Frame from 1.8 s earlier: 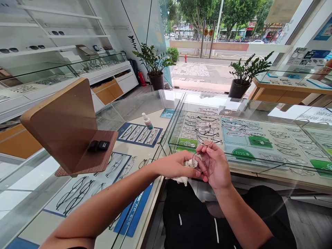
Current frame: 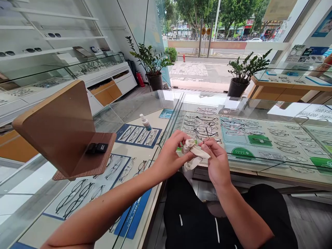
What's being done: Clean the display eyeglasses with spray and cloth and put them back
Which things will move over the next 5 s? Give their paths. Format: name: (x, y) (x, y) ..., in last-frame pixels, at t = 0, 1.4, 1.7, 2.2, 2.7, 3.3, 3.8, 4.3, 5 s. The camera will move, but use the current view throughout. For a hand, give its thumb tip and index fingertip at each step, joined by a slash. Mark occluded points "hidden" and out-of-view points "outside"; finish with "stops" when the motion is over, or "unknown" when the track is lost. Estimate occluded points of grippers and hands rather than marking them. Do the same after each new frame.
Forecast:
white cleaning cloth: (194, 154) (194, 159) (192, 161) (193, 159) (195, 160) (190, 152) (185, 152) (175, 133) (179, 138)
round thin black wire eyeglasses: (202, 145) (201, 144) (199, 140) (199, 145) (200, 145) (199, 146) (205, 148) (211, 146) (195, 147)
left hand: (196, 152)/(190, 146) (202, 154)/(198, 149) (203, 158)/(200, 156) (202, 155)/(198, 154) (201, 152)/(199, 155) (192, 141)/(190, 149) (195, 146)/(190, 150) (177, 133)/(175, 128) (193, 154)/(185, 132)
right hand: (202, 145)/(200, 148) (205, 146)/(203, 149) (202, 147)/(200, 150) (201, 146)/(199, 151) (202, 147)/(202, 151) (205, 142)/(203, 144) (215, 140)/(213, 145) (212, 139)/(216, 147) (199, 144)/(202, 152)

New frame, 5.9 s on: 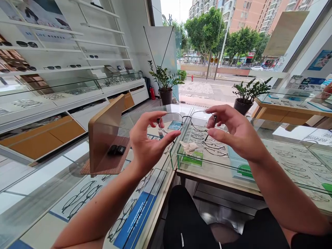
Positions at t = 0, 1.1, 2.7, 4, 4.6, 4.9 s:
round thin black wire eyeglasses: (187, 122) (200, 138) (221, 191) hidden (215, 121) (215, 121)
left hand: (181, 132)/(166, 115) (195, 139)/(185, 123) (216, 182)/(215, 165) (197, 157)/(198, 154) (196, 154)/(195, 150) (195, 152)/(194, 145)
right hand: (207, 131)/(206, 113) (217, 141)/(218, 125) (225, 183)/(226, 188) unknown

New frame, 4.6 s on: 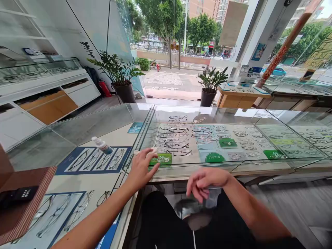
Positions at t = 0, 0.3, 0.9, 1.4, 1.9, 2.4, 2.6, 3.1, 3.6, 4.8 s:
display case drawer with glass front: (182, 178) (182, 178) (190, 183) (192, 188) (190, 188) (189, 198) stops
thin metal eyeglasses with tag: (201, 129) (201, 129) (201, 129) (201, 129) (201, 129) (201, 129) (201, 129) (198, 123) (200, 126) (208, 187)
left hand: (158, 163)/(157, 158) (158, 161)/(156, 152) (156, 162)/(153, 149) (157, 149)/(154, 141) (158, 145)/(153, 137) stops
right hand: (193, 183)/(187, 191) (208, 176)/(208, 180) (213, 181)/(213, 184) (229, 201)/(223, 195) (224, 190)/(219, 183) (210, 124)/(214, 127) (202, 120)/(204, 122) (198, 122)/(199, 124) (202, 127)/(201, 127) (215, 188)/(214, 188)

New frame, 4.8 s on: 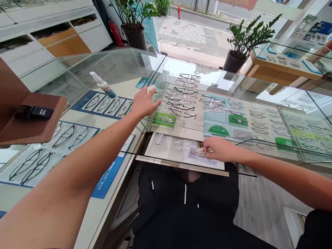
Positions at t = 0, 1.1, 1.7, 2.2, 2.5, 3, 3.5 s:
thin metal eyeglasses with tag: (201, 151) hidden (216, 93) (215, 96) stops

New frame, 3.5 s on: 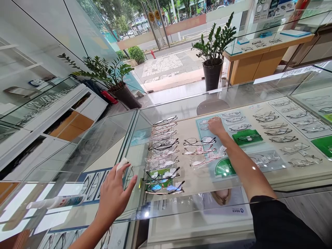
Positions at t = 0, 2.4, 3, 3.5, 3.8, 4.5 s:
dark-rimmed eyeglasses with tag: (199, 142) (199, 142) (202, 139) (203, 137) (196, 134) (198, 221)
left hand: (135, 175)/(131, 165) (139, 171)/(134, 161) stops
right hand: (210, 125)/(208, 125) (182, 192)/(186, 187) (177, 202)/(196, 196) (204, 143)/(205, 143) (202, 139)/(202, 140) (212, 236)/(214, 236)

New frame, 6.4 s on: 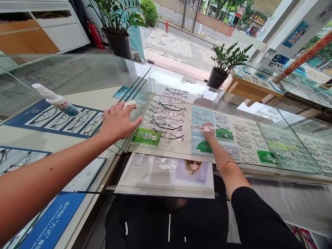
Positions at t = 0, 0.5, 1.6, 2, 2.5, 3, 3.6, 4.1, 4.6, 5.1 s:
pale pink eyeglasses with tag: (202, 129) (202, 129) (202, 129) (202, 125) (203, 124) (186, 185) (206, 148) stops
left hand: (142, 116)/(136, 108) (142, 116)/(138, 106) (142, 116)/(136, 107) (141, 116)/(136, 107) (140, 116)/(135, 107) (141, 116)/(136, 108) (140, 116)/(134, 108) (139, 116)/(133, 109) (139, 115)/(135, 106) (169, 95)/(170, 94)

